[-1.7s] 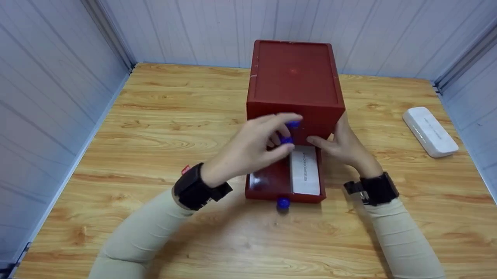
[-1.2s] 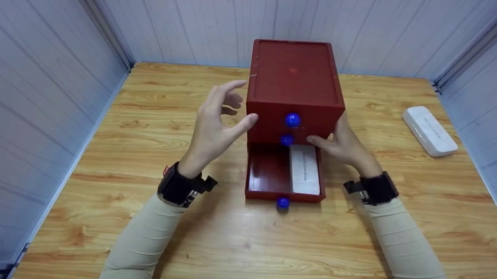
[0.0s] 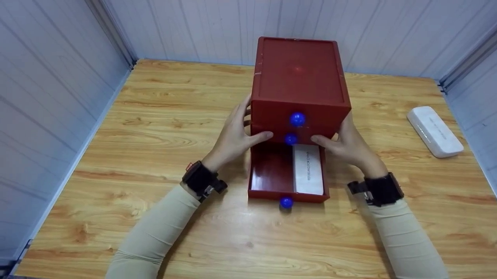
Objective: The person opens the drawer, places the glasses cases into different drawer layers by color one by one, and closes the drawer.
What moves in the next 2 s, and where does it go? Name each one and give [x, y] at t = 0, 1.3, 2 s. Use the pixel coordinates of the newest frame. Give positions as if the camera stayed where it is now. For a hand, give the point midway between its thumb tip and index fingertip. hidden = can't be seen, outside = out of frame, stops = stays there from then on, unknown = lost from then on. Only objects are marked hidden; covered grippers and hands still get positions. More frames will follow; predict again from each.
right hand: [316, 116] [379, 117] [434, 118]

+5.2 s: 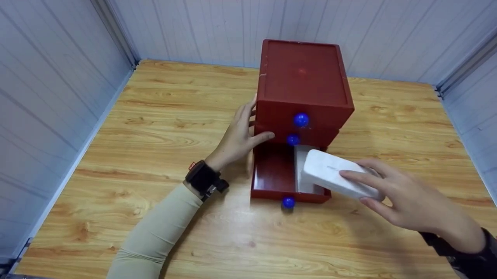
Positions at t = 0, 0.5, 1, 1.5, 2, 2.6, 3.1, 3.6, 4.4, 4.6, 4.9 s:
white glasses case: [342, 175] [313, 169] [296, 165] [283, 161] [280, 158] [274, 160] [272, 160] [270, 161] [265, 164] stops
right hand: [349, 186] [320, 177] [300, 170] [285, 165] [281, 161] [272, 167] [266, 164] [265, 166] [263, 167] [262, 168] [268, 172]

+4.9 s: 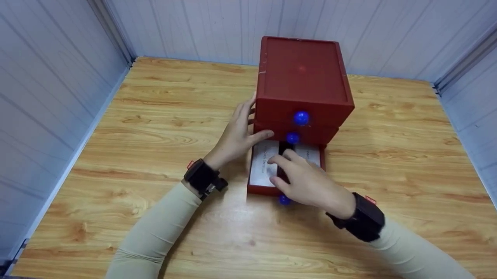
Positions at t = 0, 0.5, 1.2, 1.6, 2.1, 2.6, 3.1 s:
white glasses case: [264, 163] [264, 163] [264, 163] [264, 163] [264, 163] [266, 161] [268, 153]
red drawer with blue knob: [285, 176] [285, 176] [285, 176] [285, 176] [285, 174] [286, 171] [289, 163]
right hand: [267, 171] [275, 198] [281, 214] [285, 212] [280, 205] [281, 199] [284, 186]

